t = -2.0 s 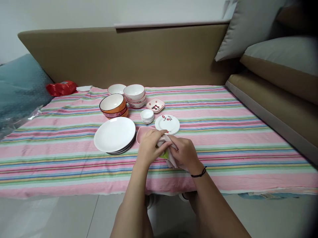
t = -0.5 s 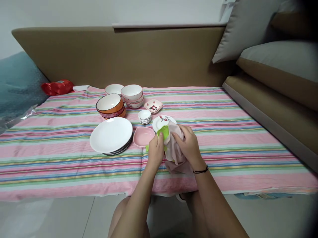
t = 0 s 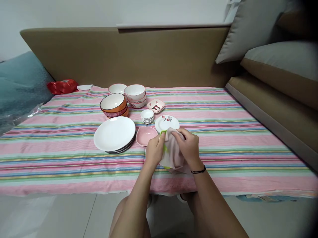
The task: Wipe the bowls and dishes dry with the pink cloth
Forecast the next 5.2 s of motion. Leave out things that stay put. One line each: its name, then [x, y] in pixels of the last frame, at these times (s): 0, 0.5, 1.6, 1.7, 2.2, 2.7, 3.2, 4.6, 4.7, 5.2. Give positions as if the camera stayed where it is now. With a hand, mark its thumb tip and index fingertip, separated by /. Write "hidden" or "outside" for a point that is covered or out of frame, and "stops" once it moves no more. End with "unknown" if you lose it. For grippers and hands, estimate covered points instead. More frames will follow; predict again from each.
green and white leaf-shaped dish: [165, 147] [165, 147] [164, 147] [164, 148] [165, 151] [165, 149] [165, 141] [163, 137] stops
left hand: [164, 132]/[163, 144] [160, 132]/[162, 143] [160, 132]/[158, 144] [161, 133]/[159, 145] [163, 135]/[159, 147] [161, 134]/[157, 147] [157, 130]/[154, 144] [159, 138]/[161, 133] [158, 138]/[160, 134] [155, 139]/[157, 134]
right hand: [174, 132]/[174, 135] [175, 132]/[170, 129] [173, 134]/[173, 128] [173, 135]/[171, 131] [171, 135]/[169, 135] [172, 133]/[173, 141] [171, 134]/[178, 145] [173, 133]/[178, 138] [174, 132]/[181, 141] [175, 134]/[180, 142]

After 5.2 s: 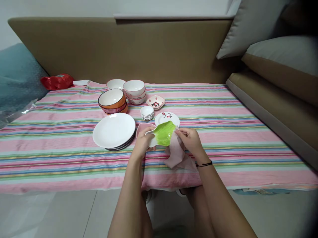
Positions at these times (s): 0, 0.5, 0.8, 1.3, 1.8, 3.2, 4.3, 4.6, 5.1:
green and white leaf-shaped dish: [161, 134] [166, 131] [165, 127] [161, 128] [157, 126] [158, 134] [157, 132] stops
pink cloth: [177, 151] [177, 149] [176, 149] [175, 149] [174, 147] [172, 151] stops
left hand: [155, 136]/[158, 131] [160, 129]/[163, 129] [174, 134]/[167, 123] [172, 133]/[162, 123] [162, 128]/[158, 122] [156, 127]/[159, 126] [154, 126]/[157, 129] [154, 126]/[157, 128] [155, 127]/[157, 132]
right hand: [175, 131]/[180, 139] [178, 127]/[182, 135] [177, 126]/[182, 134] [177, 126]/[178, 118] [174, 129]/[173, 127] [168, 134]/[172, 139] [167, 132]/[168, 134] [168, 133]/[167, 133] [166, 135]/[171, 137]

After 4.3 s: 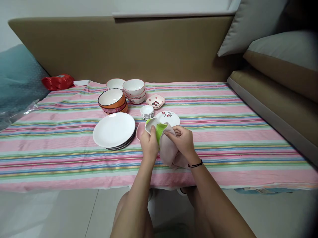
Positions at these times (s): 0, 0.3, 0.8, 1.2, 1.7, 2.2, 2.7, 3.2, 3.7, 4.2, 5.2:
green and white leaf-shaped dish: [157, 132] [158, 132] [159, 132] [157, 132] [157, 135] [159, 138] [165, 138] [165, 127] [168, 130] stops
pink cloth: [170, 148] [171, 148] [171, 150] [170, 148] [169, 148] [169, 146] [174, 149] [175, 150] stops
left hand: [153, 126]/[157, 128] [153, 125]/[156, 128] [155, 126]/[157, 131] [153, 125]/[154, 133] [151, 124]/[155, 134] [160, 126]/[161, 136] [173, 134]/[169, 129] [166, 132]/[157, 118] [161, 136]/[163, 123] stops
right hand: [166, 132]/[168, 133] [168, 132]/[167, 132] [165, 135]/[171, 137] [168, 133]/[165, 131] [167, 134]/[167, 136] [168, 131]/[172, 138] [172, 129]/[177, 137] [178, 125]/[176, 124] [179, 124]/[180, 129] stops

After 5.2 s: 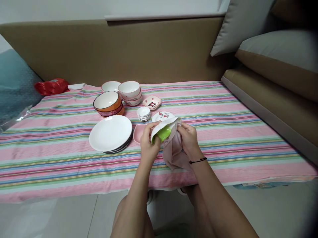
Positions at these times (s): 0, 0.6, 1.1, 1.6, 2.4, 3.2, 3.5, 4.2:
green and white leaf-shaped dish: [164, 130] [161, 133] [162, 131] [157, 128] [161, 124] [160, 126] [158, 133] [165, 178]
pink cloth: [174, 149] [174, 149] [175, 150] [170, 149] [171, 148] [171, 147] [171, 151] [189, 216]
left hand: [157, 137]/[159, 125] [155, 128]/[156, 126] [150, 125]/[155, 125] [152, 124]/[154, 125] [159, 129]/[155, 120] [160, 130]/[156, 126] [160, 137]/[155, 131] [150, 178]/[145, 161]
right hand: [175, 125]/[175, 127] [178, 125]/[183, 134] [174, 127]/[175, 132] [166, 130]/[174, 139] [165, 130]/[170, 133] [170, 128]/[172, 124] [168, 136]/[164, 132] [195, 185]/[184, 164]

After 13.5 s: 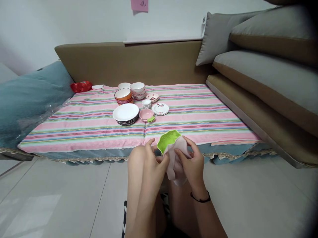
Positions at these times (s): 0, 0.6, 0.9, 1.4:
green and white leaf-shaped dish: [169, 142] [178, 137] [176, 137] [167, 136]
pink cloth: [176, 160] [179, 158] [181, 156] [173, 152]
left hand: [165, 151]/[155, 139] [152, 148]/[151, 143] [177, 152]/[175, 155] [167, 143]/[161, 137]
right hand: [178, 148]/[182, 137] [185, 146]/[194, 144] [183, 146]/[191, 146] [174, 147]/[182, 144]

